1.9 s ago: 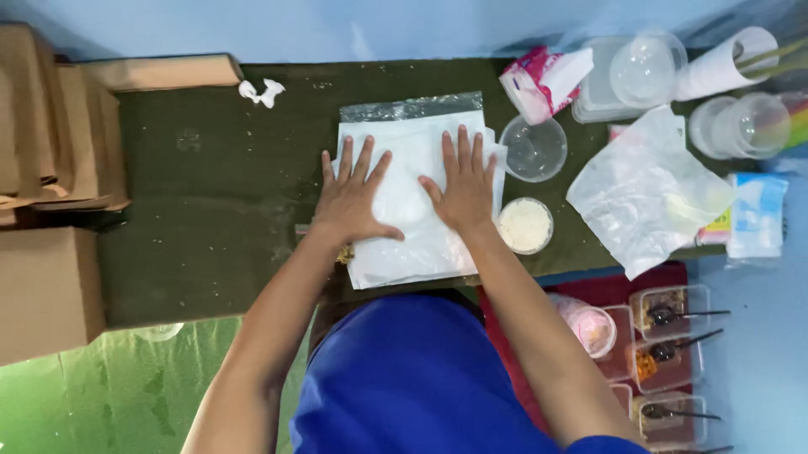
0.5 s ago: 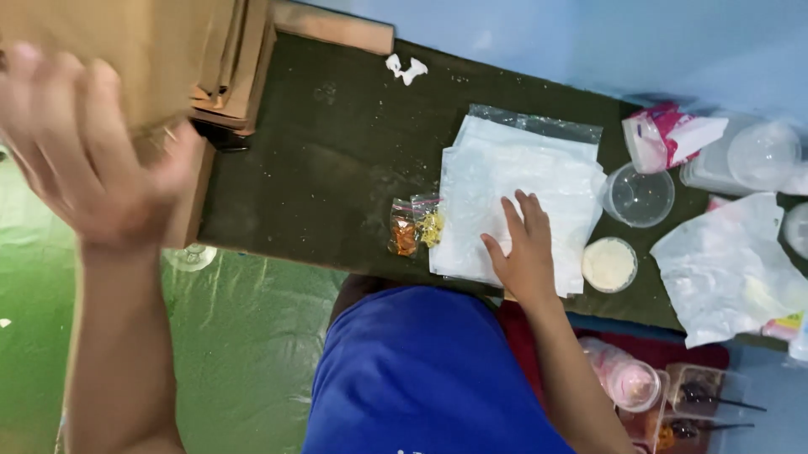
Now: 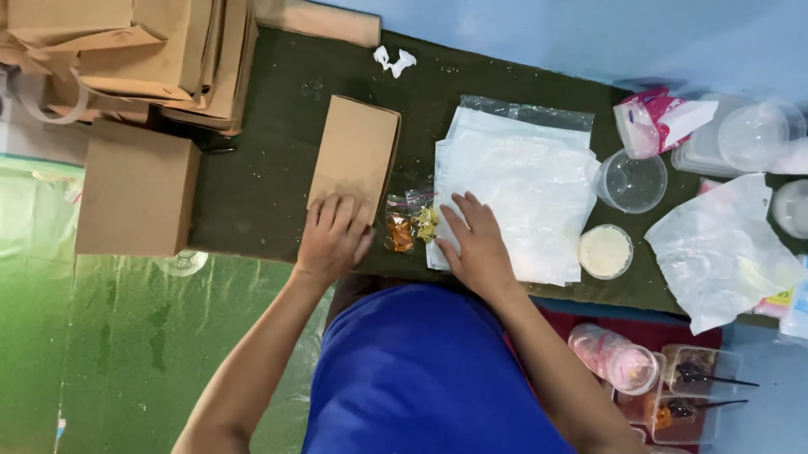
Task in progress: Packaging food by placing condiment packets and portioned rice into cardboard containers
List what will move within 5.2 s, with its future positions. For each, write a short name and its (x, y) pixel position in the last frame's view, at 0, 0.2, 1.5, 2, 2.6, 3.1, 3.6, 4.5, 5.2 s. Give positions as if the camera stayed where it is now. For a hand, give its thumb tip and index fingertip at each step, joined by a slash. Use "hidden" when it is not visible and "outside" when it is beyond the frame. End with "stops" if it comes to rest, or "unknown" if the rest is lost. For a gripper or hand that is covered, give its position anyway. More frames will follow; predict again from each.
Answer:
brown cardboard clamshell box: (355, 158) (356, 153) (314, 147) (293, 143) (293, 143) (293, 143) (294, 149) (316, 151) (335, 175)
orange and yellow condiment packets: (410, 223) (410, 223) (410, 223) (404, 224) (402, 221) (401, 207) (462, 193) (413, 194) (375, 165)
left hand: (372, 222)/(367, 202) (384, 215)/(339, 170) (277, 188)/(255, 179) (325, 235)/(302, 232) (386, 208)/(381, 208) (409, 204)/(386, 182) (260, 189)/(253, 197) (298, 213)/(250, 203) (328, 236)/(278, 224)
right hand: (436, 239)/(442, 205) (405, 241)/(404, 205) (464, 238)/(473, 216) (416, 206)/(418, 197) (408, 211)/(413, 208) (408, 202)/(426, 154) (465, 194)/(473, 194) (430, 179)/(436, 176) (403, 166)/(411, 137)

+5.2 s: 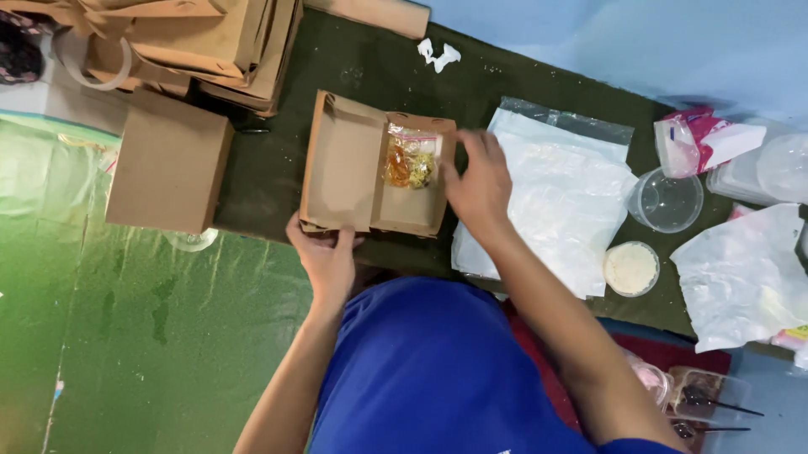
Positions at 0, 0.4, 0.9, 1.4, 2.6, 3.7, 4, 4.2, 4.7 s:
small clear plastic cup: (630, 267) (630, 267) (630, 267) (630, 267) (637, 272) (673, 287) (622, 234) (558, 217) (529, 207)
round portion of white rice: (630, 267) (630, 267) (630, 267) (630, 267) (635, 271) (673, 287) (622, 234) (558, 217) (529, 207)
left hand: (361, 227)/(313, 210) (386, 200)/(392, 201) (433, 194)/(435, 160) (426, 192)/(425, 156) (555, 290)/(579, 259) (539, 291)/(548, 248) (517, 286)/(518, 247) (513, 284)/(517, 248) (529, 255)/(520, 211)
right hand: (444, 165)/(457, 136) (444, 197)/(456, 177) (448, 198)/(458, 177) (452, 205)/(460, 183) (614, 285)/(691, 259) (723, 326)/(691, 264) (625, 263)/(663, 214) (544, 241)/(582, 200) (553, 254)/(590, 224)

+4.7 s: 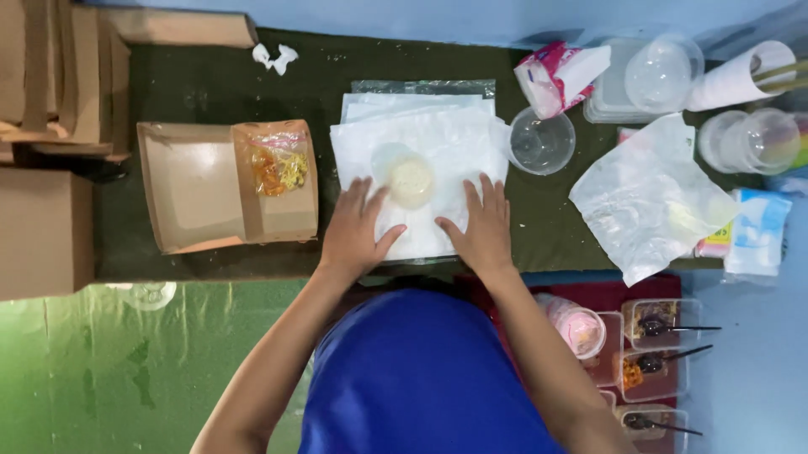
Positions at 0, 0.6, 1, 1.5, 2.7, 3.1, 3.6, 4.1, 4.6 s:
wide clear plastic bowl: (540, 140) (540, 140) (541, 141) (571, 161) stops
left hand: (406, 229)/(386, 187) (403, 224)/(394, 151) (410, 215)/(415, 152) (410, 214)/(421, 158) (414, 210)/(421, 162) (415, 212)/(418, 159) (409, 214)/(413, 158) (417, 217)/(416, 161) (411, 220)/(419, 160)
right hand: (436, 221)/(467, 183) (477, 202)/(508, 184) (534, 158)/(515, 176) (559, 196)/(543, 203) (389, 226)/(410, 175) (381, 234)/(413, 182) (480, 214)/(527, 188) (429, 219)/(443, 178) (438, 215)/(471, 181)

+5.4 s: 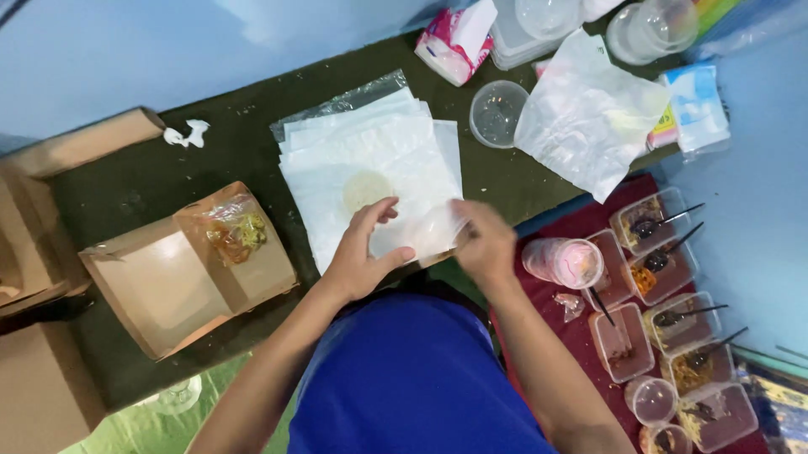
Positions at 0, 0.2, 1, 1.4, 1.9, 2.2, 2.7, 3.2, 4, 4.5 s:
small clear plastic cup: (441, 230) (524, 183) (519, 174) stops
left hand: (416, 255)/(395, 203) (385, 273)/(378, 242) (370, 262)/(367, 262) (353, 237)/(351, 234) (341, 203)/(339, 203) (333, 195)/(327, 196) (337, 186)/(330, 189) (348, 156)/(343, 139) (353, 186)/(352, 190) (357, 198)/(357, 189)
right hand: (456, 218)/(449, 205) (525, 201)/(529, 192) (402, 267)/(402, 228) (407, 218)/(408, 216) (391, 176)/(390, 171) (388, 169)/(401, 166) (370, 235)/(357, 196) (375, 233)/(362, 195) (375, 221)/(366, 199) (371, 213)/(360, 183)

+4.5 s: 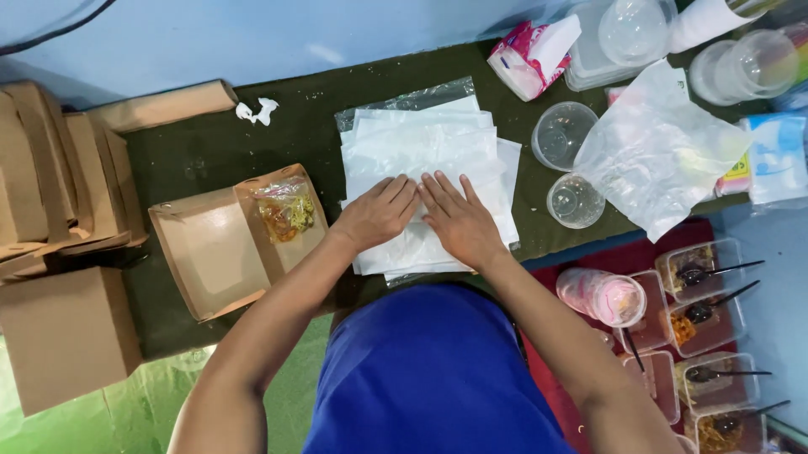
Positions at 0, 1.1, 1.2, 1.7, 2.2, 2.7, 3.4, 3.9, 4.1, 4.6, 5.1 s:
left hand: (413, 200)/(414, 191) (367, 214)/(370, 181) (369, 210)/(370, 183) (370, 210)/(361, 180) (371, 205)/(358, 180) (370, 203)/(363, 184) (359, 211)/(341, 197) (354, 210)/(348, 199) (358, 207)/(353, 204) (352, 197)/(355, 201) (375, 198)/(352, 195)
right hand: (422, 216)/(417, 185) (427, 214)/(411, 195) (427, 213)/(411, 195) (428, 214)/(414, 195) (425, 218)/(414, 197) (424, 219)/(405, 195) (425, 220)/(408, 201) (429, 220)/(410, 202) (426, 219)/(403, 199) (429, 220)/(405, 205) (427, 221)/(409, 206)

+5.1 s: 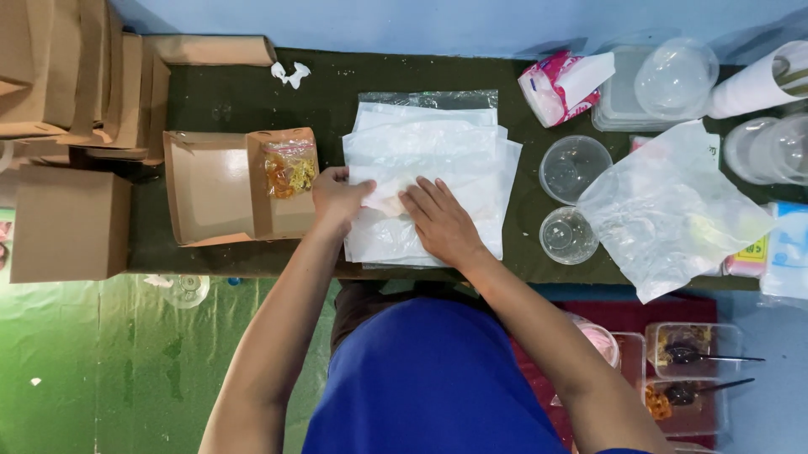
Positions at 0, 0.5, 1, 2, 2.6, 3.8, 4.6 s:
white wrapping paper sheet: (403, 201) (404, 199) (424, 200) (415, 200) (427, 201) (430, 203) (407, 202)
left hand: (371, 181)/(352, 173) (382, 184)/(379, 167) (409, 196)/(412, 181) (400, 200)/(415, 179) (400, 199)/(413, 177) (400, 199)/(414, 179) (404, 198)/(417, 189)
right hand: (412, 215)/(398, 195) (413, 213)/(408, 190) (434, 190)/(429, 176) (425, 181)/(426, 172) (454, 185)/(476, 187) (462, 205)/(479, 199) (416, 191)/(418, 178)

